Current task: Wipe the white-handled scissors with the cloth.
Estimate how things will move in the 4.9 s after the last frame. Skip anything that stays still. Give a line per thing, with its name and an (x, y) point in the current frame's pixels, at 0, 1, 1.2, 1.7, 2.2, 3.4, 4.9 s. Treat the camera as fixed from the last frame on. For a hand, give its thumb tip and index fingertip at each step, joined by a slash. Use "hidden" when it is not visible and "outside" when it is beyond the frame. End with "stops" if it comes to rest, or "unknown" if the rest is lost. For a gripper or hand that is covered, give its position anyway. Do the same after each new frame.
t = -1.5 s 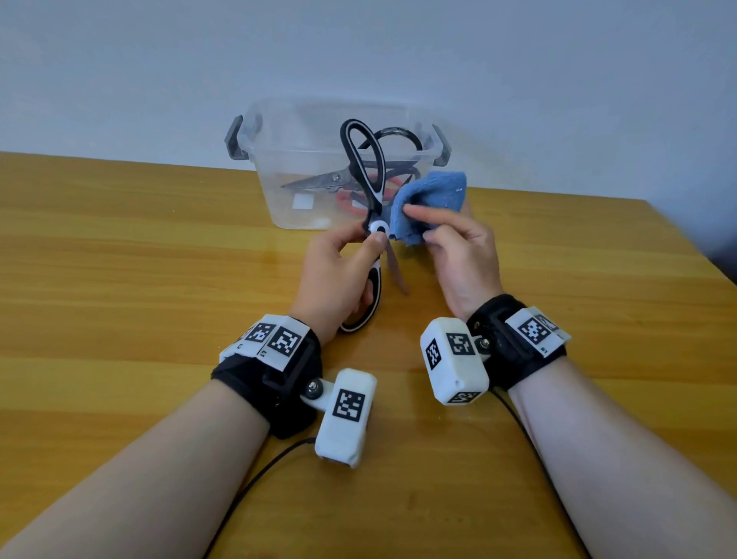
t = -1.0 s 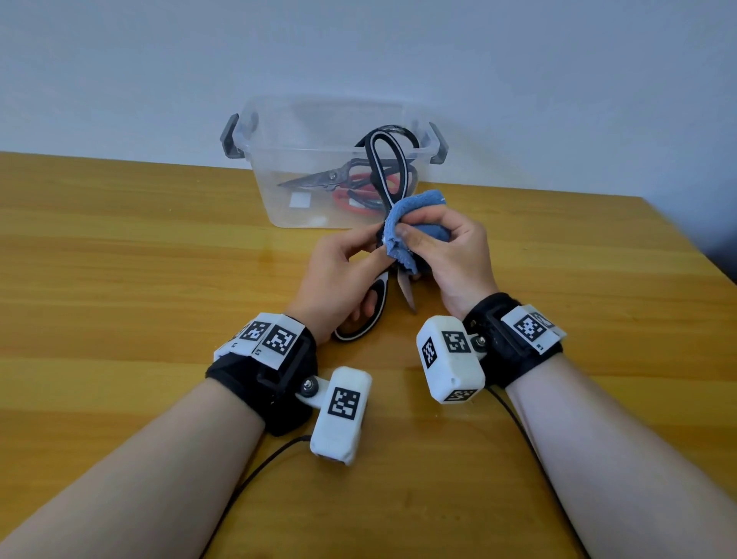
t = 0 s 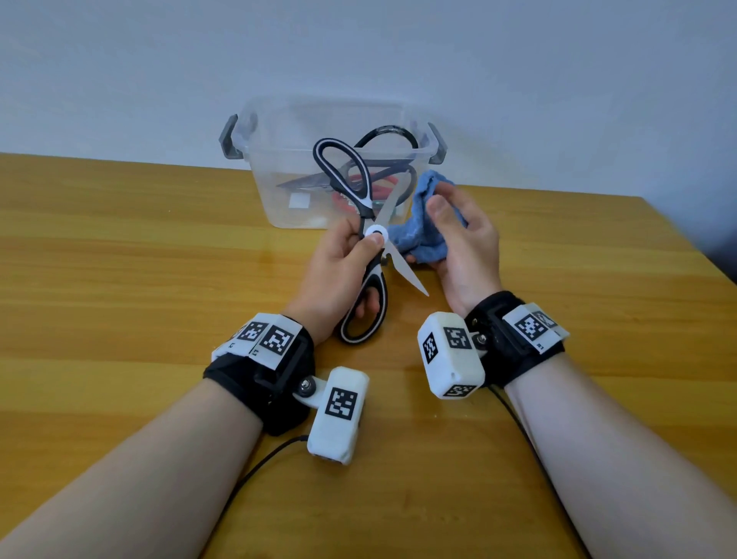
blue cloth: (424, 221) (407, 238) (408, 242) (431, 229) (413, 241) (417, 239) (416, 254)
left hand: (376, 235)/(379, 240) (384, 238)/(389, 240) (386, 241)/(386, 252) (388, 245)/(375, 264) (387, 240)/(390, 247) (386, 241)/(378, 252) (384, 238)/(385, 243)
right hand: (423, 201)/(430, 192) (391, 236)/(389, 230) (393, 230)/(393, 232) (428, 203)/(423, 202) (393, 224)/(400, 233) (407, 217)/(406, 209) (402, 228)/(401, 226)

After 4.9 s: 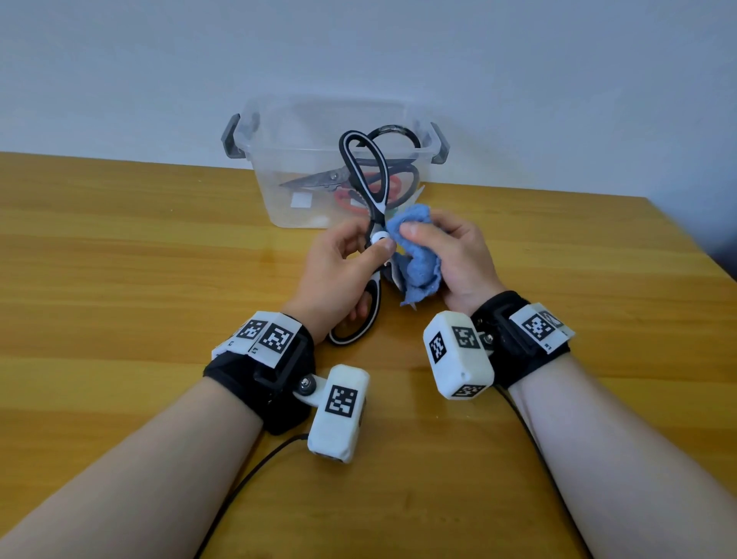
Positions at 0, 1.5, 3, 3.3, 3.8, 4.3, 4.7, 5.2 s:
blue cloth: (418, 254) (444, 226) (415, 257) (430, 245) (418, 260) (429, 244) (425, 247) (422, 238)
left hand: (386, 238)/(387, 243) (390, 243)/(386, 260) (384, 239)/(381, 244) (392, 246)/(385, 257) (387, 243)/(386, 247) (384, 241)/(382, 255) (391, 249)/(380, 261) (391, 235)/(376, 259)
right hand: (404, 227)/(403, 225) (448, 202)/(444, 193) (401, 231)/(398, 230) (422, 215)/(420, 207) (400, 238)/(398, 233) (420, 216)/(418, 210) (419, 220)/(417, 213) (422, 216)/(413, 204)

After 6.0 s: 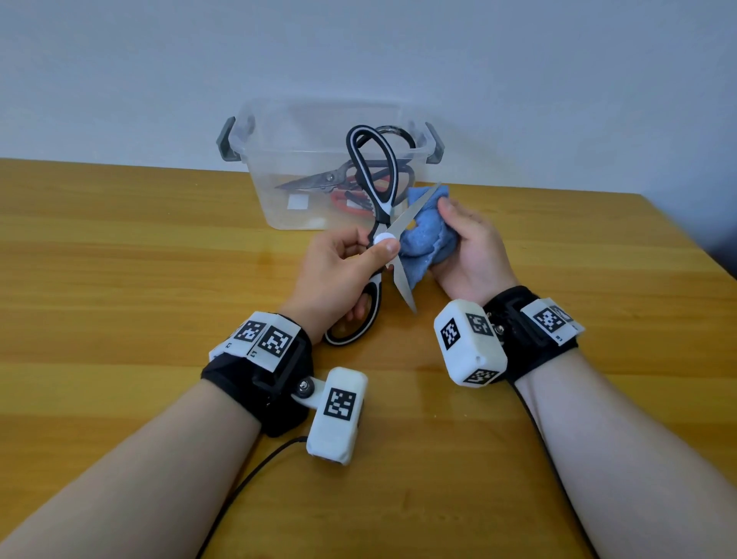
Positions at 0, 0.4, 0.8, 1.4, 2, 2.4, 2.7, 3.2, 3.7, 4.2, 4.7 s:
black and white handled scissors: (385, 240) (376, 235) (383, 238) (379, 237) (384, 238) (387, 239) (384, 238) (379, 236) (384, 238) (373, 230) (381, 235)
blue cloth: (427, 235) (411, 255) (417, 255) (434, 224) (417, 252) (431, 238) (437, 229) (413, 257) (424, 239) (414, 238) (406, 239)
left hand: (389, 241)/(373, 262) (382, 234)/(368, 259) (387, 239)/(378, 259) (384, 237)/(367, 259) (389, 239)/(379, 258) (390, 241)/(374, 262) (387, 239)/(370, 260) (385, 235)/(373, 259) (390, 238)/(375, 259) (374, 230)/(363, 256) (386, 239)/(371, 257)
right hand: (434, 204)/(411, 202) (405, 228)/(389, 228) (411, 227)/(396, 225) (444, 198)/(426, 197) (414, 225)/(395, 222) (439, 203)/(419, 197) (453, 193)/(426, 190) (405, 230)/(388, 229) (429, 208)/(410, 205) (433, 220)/(399, 207) (398, 231)/(386, 223)

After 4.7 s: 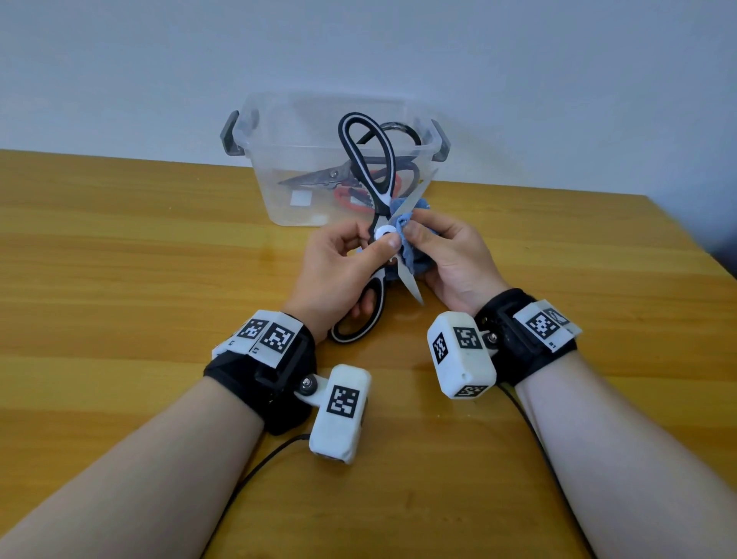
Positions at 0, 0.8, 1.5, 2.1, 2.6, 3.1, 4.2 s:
black and white handled scissors: (386, 233) (392, 240) (398, 244) (377, 231) (384, 241) (391, 239) (374, 234)
blue cloth: (411, 237) (416, 235) (438, 222) (404, 237) (406, 238) (416, 231) (404, 220)
left hand: (391, 236)/(375, 255) (399, 246)/(376, 260) (405, 251)/(382, 265) (383, 233)/(368, 254) (385, 251)/(374, 266) (395, 242)/(381, 257) (381, 235)/(383, 243)
right hand: (403, 229)/(391, 220) (401, 224)/(399, 236) (444, 198)/(429, 204) (399, 224)/(384, 228) (386, 231)/(390, 244) (402, 218)/(406, 236) (391, 236)/(385, 223)

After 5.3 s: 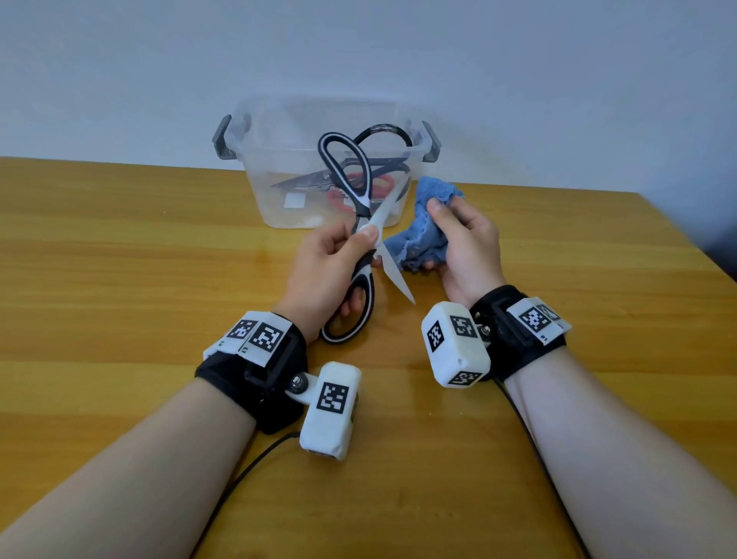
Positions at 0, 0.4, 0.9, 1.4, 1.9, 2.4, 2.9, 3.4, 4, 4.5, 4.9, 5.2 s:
black and white handled scissors: (367, 231) (356, 229) (340, 220) (322, 211) (324, 186) (354, 217) (362, 215) (336, 226) (368, 241) (376, 255) stops
blue cloth: (424, 229) (389, 243) (395, 242) (386, 252) (400, 256) (386, 266) (390, 266) (418, 209) (397, 231) (401, 236) (440, 215) (403, 229)
left hand: (370, 229)/(367, 255) (355, 217)/(348, 253) (337, 205)/(331, 242) (310, 198)/(320, 232) (333, 197)/(337, 192) (339, 231)/(351, 196) (357, 213)/(363, 237) (332, 221)/(332, 224) (374, 232)/(375, 238) (381, 254)/(387, 260) (381, 246)/(387, 262) (379, 248)/(382, 264)
right hand: (429, 205)/(423, 213) (379, 227)/(379, 248) (387, 235)/(400, 253) (378, 262)/(405, 264) (411, 206)/(407, 233) (391, 239)/(384, 240) (404, 242)/(393, 249) (426, 219)/(425, 181) (387, 239)/(400, 215) (394, 236)/(415, 226) (445, 209)/(438, 186) (382, 243)/(391, 220)

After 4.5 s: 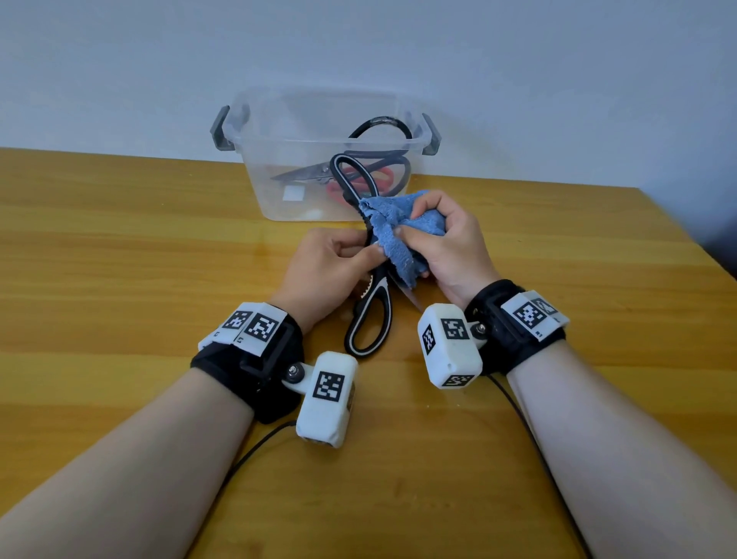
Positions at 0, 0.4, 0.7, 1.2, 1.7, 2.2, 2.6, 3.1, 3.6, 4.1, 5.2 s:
black and white handled scissors: (375, 248) (375, 243) (372, 245) (374, 244) (377, 247) (372, 246) (372, 246) (375, 247) (369, 241) (360, 239) (362, 239)
blue cloth: (401, 229) (440, 209) (402, 222) (414, 224) (415, 228) (402, 239) (402, 236) (414, 230) (419, 217) (396, 241) (402, 267)
left hand: (380, 247)/(386, 253) (380, 239)/(386, 255) (378, 241)/(381, 257) (378, 242)/(389, 251) (379, 246)/(389, 252) (375, 245)/(388, 245) (379, 241)/(385, 252) (378, 243)/(386, 255) (373, 237)/(371, 259) (364, 237)/(370, 250) (363, 232)/(368, 245)
right hand: (394, 229)/(414, 220) (445, 202)/(438, 179) (381, 236)/(390, 213) (396, 222)/(411, 219) (398, 224)/(416, 224) (381, 239)/(395, 234) (384, 228)/(398, 225) (399, 218)/(416, 216) (423, 202)/(429, 198) (371, 261)/(392, 233) (370, 272)/(399, 258)

